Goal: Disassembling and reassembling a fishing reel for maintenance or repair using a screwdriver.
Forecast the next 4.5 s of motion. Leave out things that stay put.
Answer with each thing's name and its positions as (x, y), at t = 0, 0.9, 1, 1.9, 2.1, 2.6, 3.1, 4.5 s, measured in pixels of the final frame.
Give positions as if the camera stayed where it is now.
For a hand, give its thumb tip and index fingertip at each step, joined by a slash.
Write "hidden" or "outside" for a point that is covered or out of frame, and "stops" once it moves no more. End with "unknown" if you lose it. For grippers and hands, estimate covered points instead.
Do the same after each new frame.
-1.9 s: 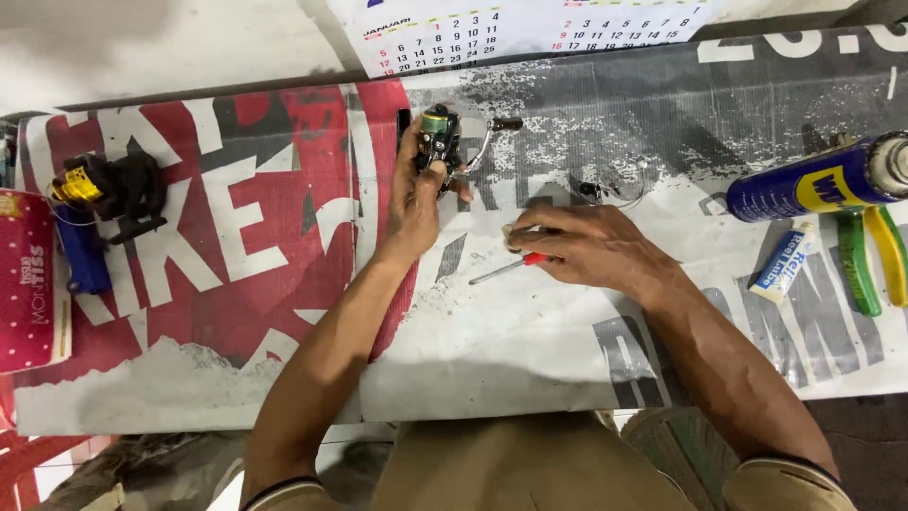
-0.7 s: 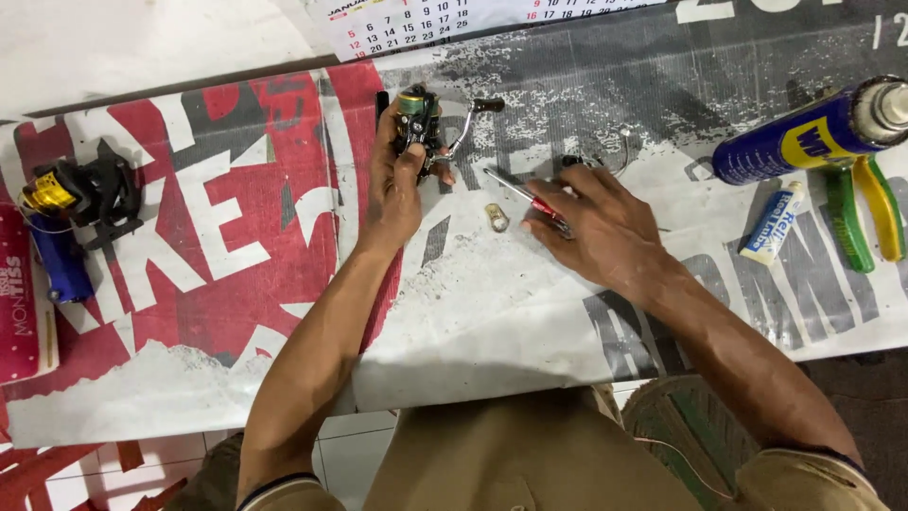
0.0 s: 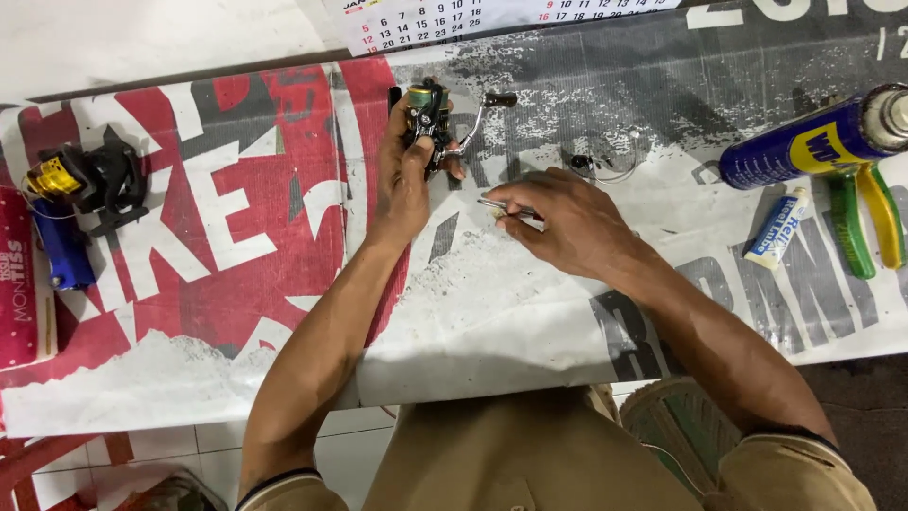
small metal reel plate with ring: (502, 213) (497, 180) (495, 180) (493, 176) (481, 178) (449, 194) (451, 196) (518, 167)
right hand: (503, 225)/(489, 197) (497, 193)/(484, 156) (494, 192)/(482, 157) (504, 170)/(486, 152) (489, 185)/(479, 160) (461, 192)/(447, 173) (465, 203)/(448, 173) (531, 187)/(526, 167)

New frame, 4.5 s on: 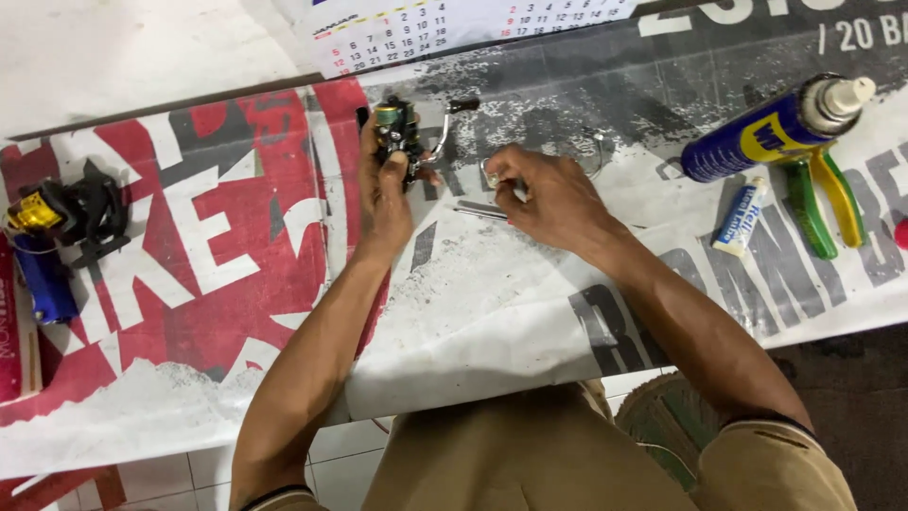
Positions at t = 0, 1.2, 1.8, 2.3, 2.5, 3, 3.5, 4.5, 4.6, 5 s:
blue and white reel lube tube: (739, 216) (760, 225) (530, 266) (510, 263) stops
right hand: (502, 193)/(496, 174) (751, 224)/(768, 188) (504, 271)/(486, 244) (481, 267)/(474, 237) (479, 269)/(470, 238) (481, 275)/(471, 248) (483, 270)/(470, 249) (474, 275)/(474, 247) (474, 272)/(475, 246) (477, 265)/(474, 244)

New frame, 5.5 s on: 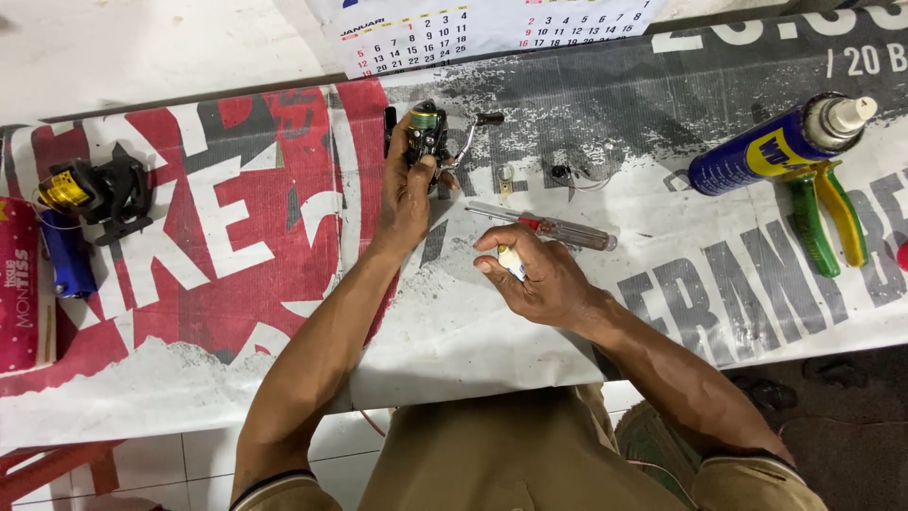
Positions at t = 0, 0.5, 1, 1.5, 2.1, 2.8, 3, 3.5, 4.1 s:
blue and white reel lube tube: (512, 261) (512, 253) (601, 244) (784, 219) (773, 226) stops
right hand: (487, 263)/(482, 248) (485, 258)/(495, 238) (564, 257)/(611, 217) (742, 212)/(821, 198) (520, 225)/(509, 184) (503, 225)/(501, 184) (505, 219)/(499, 180) (514, 199)/(502, 176) (501, 185)/(503, 179)

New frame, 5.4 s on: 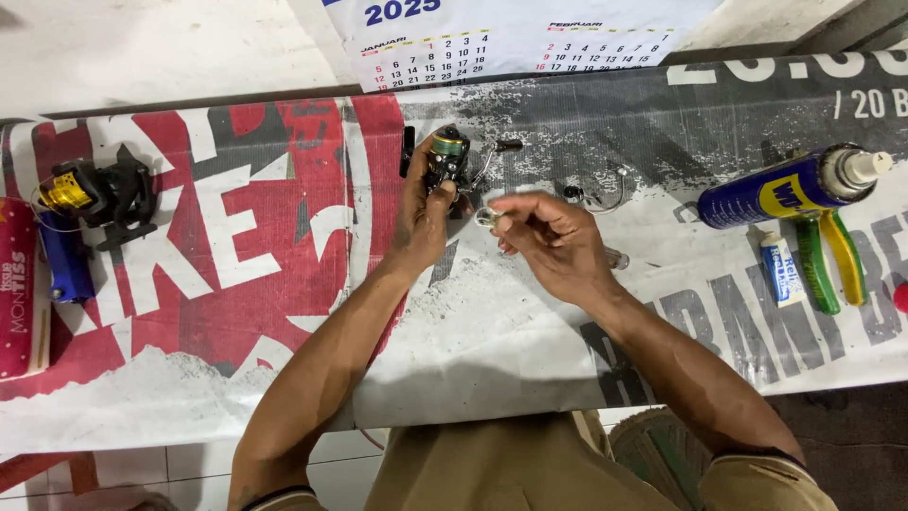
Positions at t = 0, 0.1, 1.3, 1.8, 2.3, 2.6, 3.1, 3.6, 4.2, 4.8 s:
small metal reel plate with ring: (488, 217) (482, 219) (478, 214) (481, 203) (470, 197) (468, 204) (461, 199) (484, 189) (480, 182) (495, 167)
left hand: (443, 184)/(444, 135) (441, 181)/(443, 134) (445, 185)/(441, 132) (442, 183)/(443, 134) (448, 187)/(447, 136) (451, 186)/(448, 133) (457, 203)/(452, 136) (447, 185)/(444, 134) (447, 182)/(442, 131) (452, 189)/(437, 127)
right hand: (503, 222)/(495, 213) (497, 226)/(490, 210) (488, 225)/(487, 219) (491, 211)/(496, 206) (495, 202)/(483, 185) (482, 211)/(475, 210) (483, 208)/(470, 200) (504, 190)/(491, 175) (484, 188)/(487, 163) (504, 171)/(492, 143)

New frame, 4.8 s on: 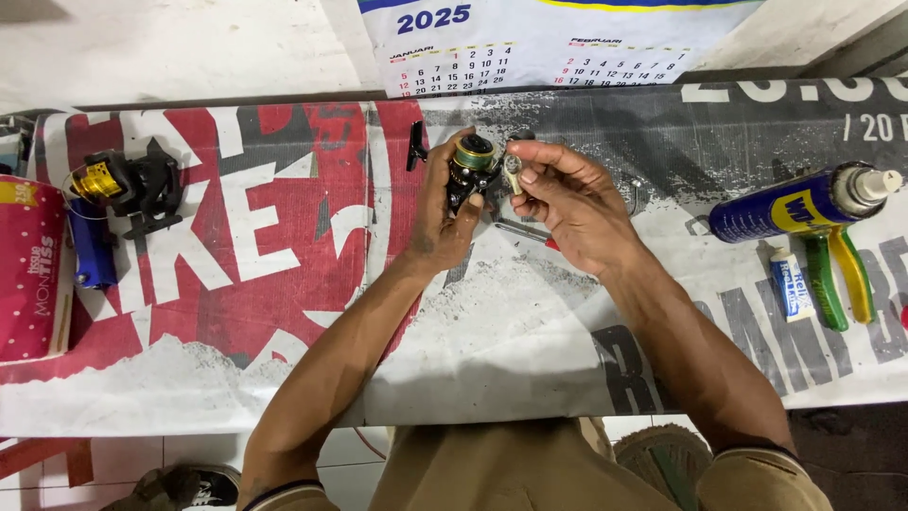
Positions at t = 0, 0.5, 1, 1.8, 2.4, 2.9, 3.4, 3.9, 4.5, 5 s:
small metal reel plate with ring: (514, 173) (497, 194) (489, 192) (487, 195) (491, 187) (488, 182) (489, 179) (492, 177) (490, 180) (490, 184)
left hand: (475, 190)/(464, 131) (482, 197)/(472, 134) (481, 200)/(477, 136) (480, 197)/(480, 132) (479, 198)/(484, 134) (479, 191)/(489, 139) (474, 188)/(492, 140) (477, 190)/(488, 135) (482, 198)/(493, 143) (498, 203)/(494, 139)
right hand: (525, 175)/(515, 148) (507, 194)/(498, 165) (496, 195)/(504, 163) (494, 191)/(501, 167) (496, 198)/(499, 168) (502, 188)/(491, 159) (504, 178)/(490, 153) (504, 173)/(491, 148) (497, 185)/(494, 157) (501, 188)/(500, 162)

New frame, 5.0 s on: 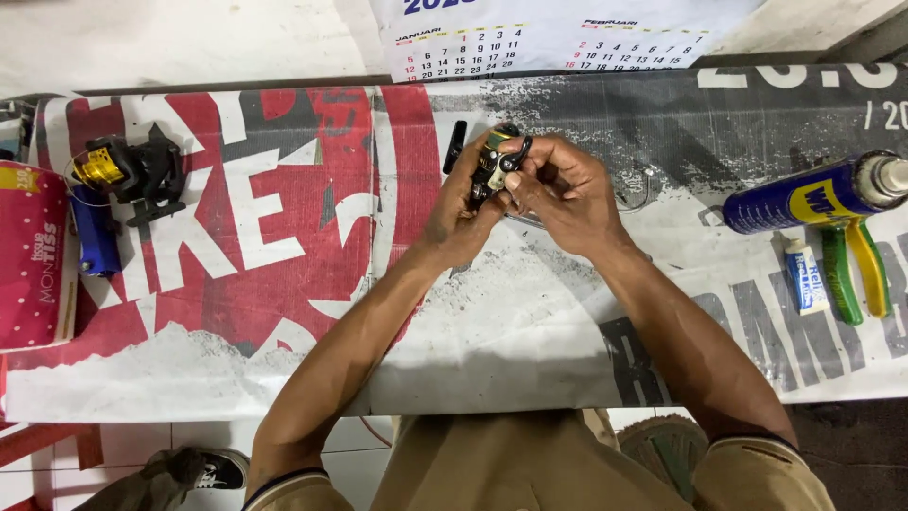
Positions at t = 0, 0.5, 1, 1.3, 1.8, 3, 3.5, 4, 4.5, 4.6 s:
black spinning reel with green spool: (497, 160) (493, 159) (495, 158) (493, 158) (475, 147) (479, 152) stops
left hand: (507, 193)/(503, 127) (497, 183)/(495, 128) (499, 188)/(507, 126) (489, 185)/(494, 128) (468, 171)/(473, 113) (476, 174)/(465, 116) (491, 179)/(473, 114) (493, 182)/(464, 112) (494, 183)/(471, 114) (495, 185)/(471, 115)
right hand: (510, 178)/(509, 150) (506, 177)/(506, 149) (502, 178)/(498, 149) (518, 182)/(512, 139) (538, 247)/(534, 242) (507, 178)/(501, 168) (500, 178)/(508, 165) (497, 178)/(524, 153) (500, 181)/(512, 165) (501, 182)/(511, 165)

